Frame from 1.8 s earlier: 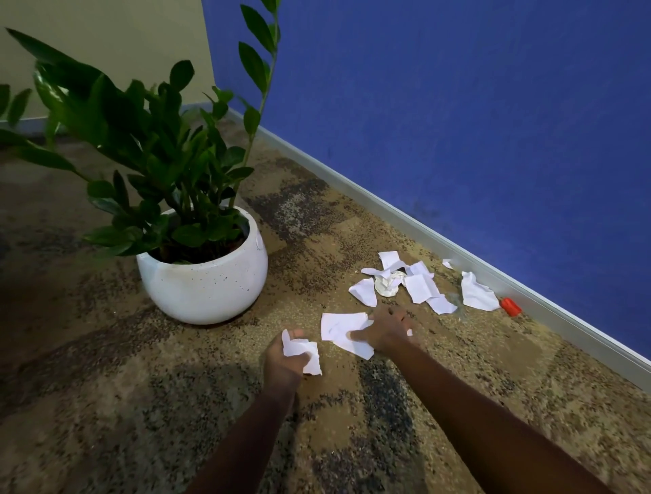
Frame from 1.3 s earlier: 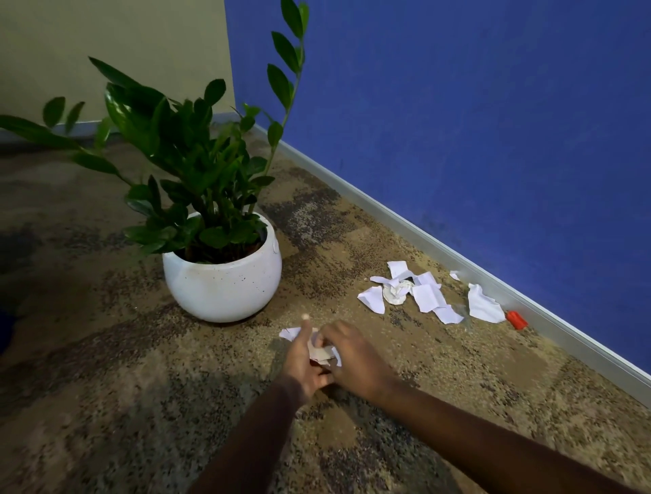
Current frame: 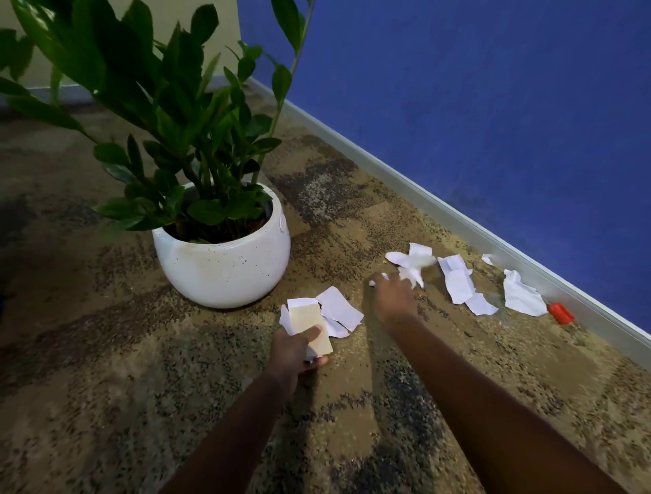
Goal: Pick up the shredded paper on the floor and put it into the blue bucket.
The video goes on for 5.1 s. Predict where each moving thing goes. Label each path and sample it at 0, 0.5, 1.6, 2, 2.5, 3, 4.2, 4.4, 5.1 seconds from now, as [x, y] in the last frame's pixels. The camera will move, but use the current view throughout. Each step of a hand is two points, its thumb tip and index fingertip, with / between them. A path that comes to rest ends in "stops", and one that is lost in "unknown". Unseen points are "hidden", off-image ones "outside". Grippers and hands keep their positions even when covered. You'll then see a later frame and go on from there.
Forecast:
stack of torn paper scraps: [313, 322] [300, 320] outside outside outside hidden hidden hidden hidden
large white and beige paper piece: [310, 328] [305, 328] outside hidden hidden hidden hidden hidden hidden
crumpled white paper: [523, 295] [523, 295] [523, 295] [523, 295] [523, 295] [523, 295] [523, 295] [524, 291] [456, 289]
small white paper scrap: [481, 305] [481, 305] [481, 305] [481, 305] [481, 305] [481, 305] [481, 305] [481, 305] [456, 307]
overlapping white paper scraps: [458, 281] [458, 281] [458, 281] [458, 281] [458, 281] [458, 281] [458, 281] [458, 281] [439, 294]
crumpled cream paper wad: [410, 274] [368, 278] stops
left hand: [321, 328]/[309, 319] [311, 335]/[317, 320] outside outside outside [252, 356]/[250, 320] [420, 347]/[403, 297] [419, 358]/[397, 295] [417, 352]/[397, 294]
right hand: [380, 284]/[377, 274] [292, 321]/[299, 302] outside outside outside [280, 308]/[258, 319] [531, 308]/[546, 298] [512, 292]/[542, 289] [447, 322]/[460, 297]

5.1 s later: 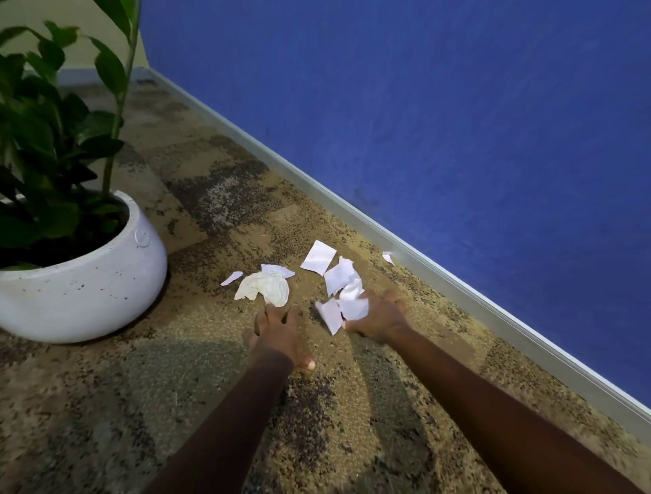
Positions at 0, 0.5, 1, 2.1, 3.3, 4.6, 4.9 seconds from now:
crumpled white paper: [352, 290] [312, 330] [265, 321] [211, 289] outside outside outside
small red plastic piece: hidden [327, 343] [268, 361] [192, 312] hidden hidden hidden
overlapping white paper scraps: [335, 297] [328, 288] [328, 288] [327, 284] outside hidden hidden
left hand: [312, 360]/[295, 301] [324, 353]/[315, 323] [294, 335]/[300, 334] [221, 308]/[214, 295] outside unknown
right hand: [343, 325]/[359, 298] [316, 351]/[314, 348] [263, 375]/[286, 305] [311, 286]/[334, 268] outside/[14, 299] outside outside

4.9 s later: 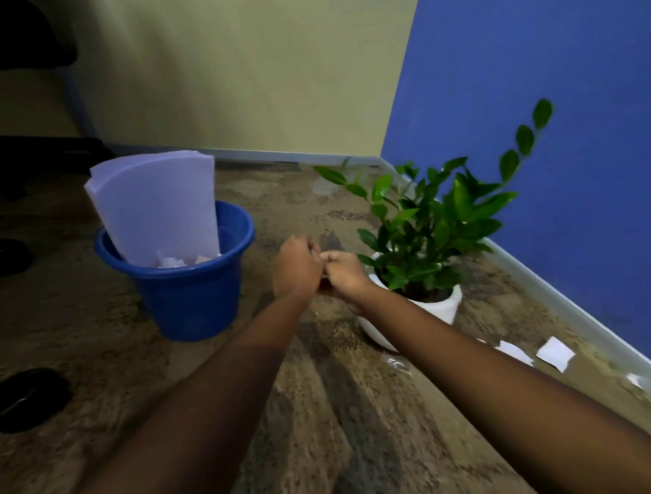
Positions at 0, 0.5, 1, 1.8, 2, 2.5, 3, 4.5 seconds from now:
crumpled cream paper wad: [510, 361] [510, 361] [510, 361] [495, 359] [499, 365] [497, 385] [485, 369] [488, 395]
square white paper piece: [555, 353] [555, 353] [555, 353] [555, 353] [555, 353] [555, 353] [555, 353] [475, 362]
left hand: [309, 245]/[313, 248] [435, 355]/[431, 352] [406, 383]/[396, 397] [469, 374]/[475, 362] [464, 378]/[472, 358] [493, 371]/[498, 366] [481, 364]/[484, 340] [499, 369]/[504, 369]
right hand: [317, 265]/[309, 268] [492, 358]/[472, 359] [502, 394]/[490, 396] [509, 369]/[500, 346] [511, 367]/[504, 374] [509, 394]/[494, 356] [617, 382]/[610, 372] [493, 380]/[479, 362]

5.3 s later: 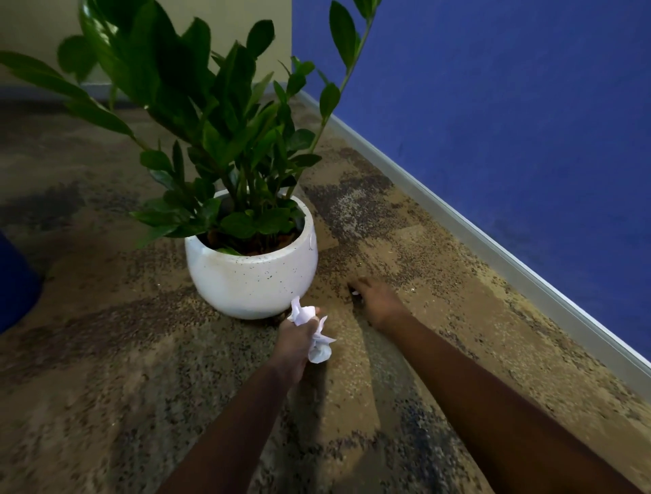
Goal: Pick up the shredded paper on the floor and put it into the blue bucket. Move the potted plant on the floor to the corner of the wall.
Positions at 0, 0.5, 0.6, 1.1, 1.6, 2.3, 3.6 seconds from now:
crumpled cream paper wad: [318, 350] [312, 354] [307, 355] [289, 356] [174, 315] outside outside
square white paper piece: [305, 316] [295, 317] [290, 318] [271, 318] [125, 265] outside hidden
narrow white paper strip: [355, 292] [357, 304] [360, 305] [324, 312] hidden hidden hidden
left hand: [317, 320]/[304, 309] [311, 325]/[292, 316] [306, 327]/[289, 321] [279, 336]/[273, 315] [137, 276]/[151, 292] outside [60, 180]/[71, 176]
right hand: [362, 302]/[349, 278] [369, 304]/[359, 280] [365, 304]/[358, 283] [326, 317]/[323, 321] [137, 294]/[102, 310] outside [123, 217]/[90, 195]

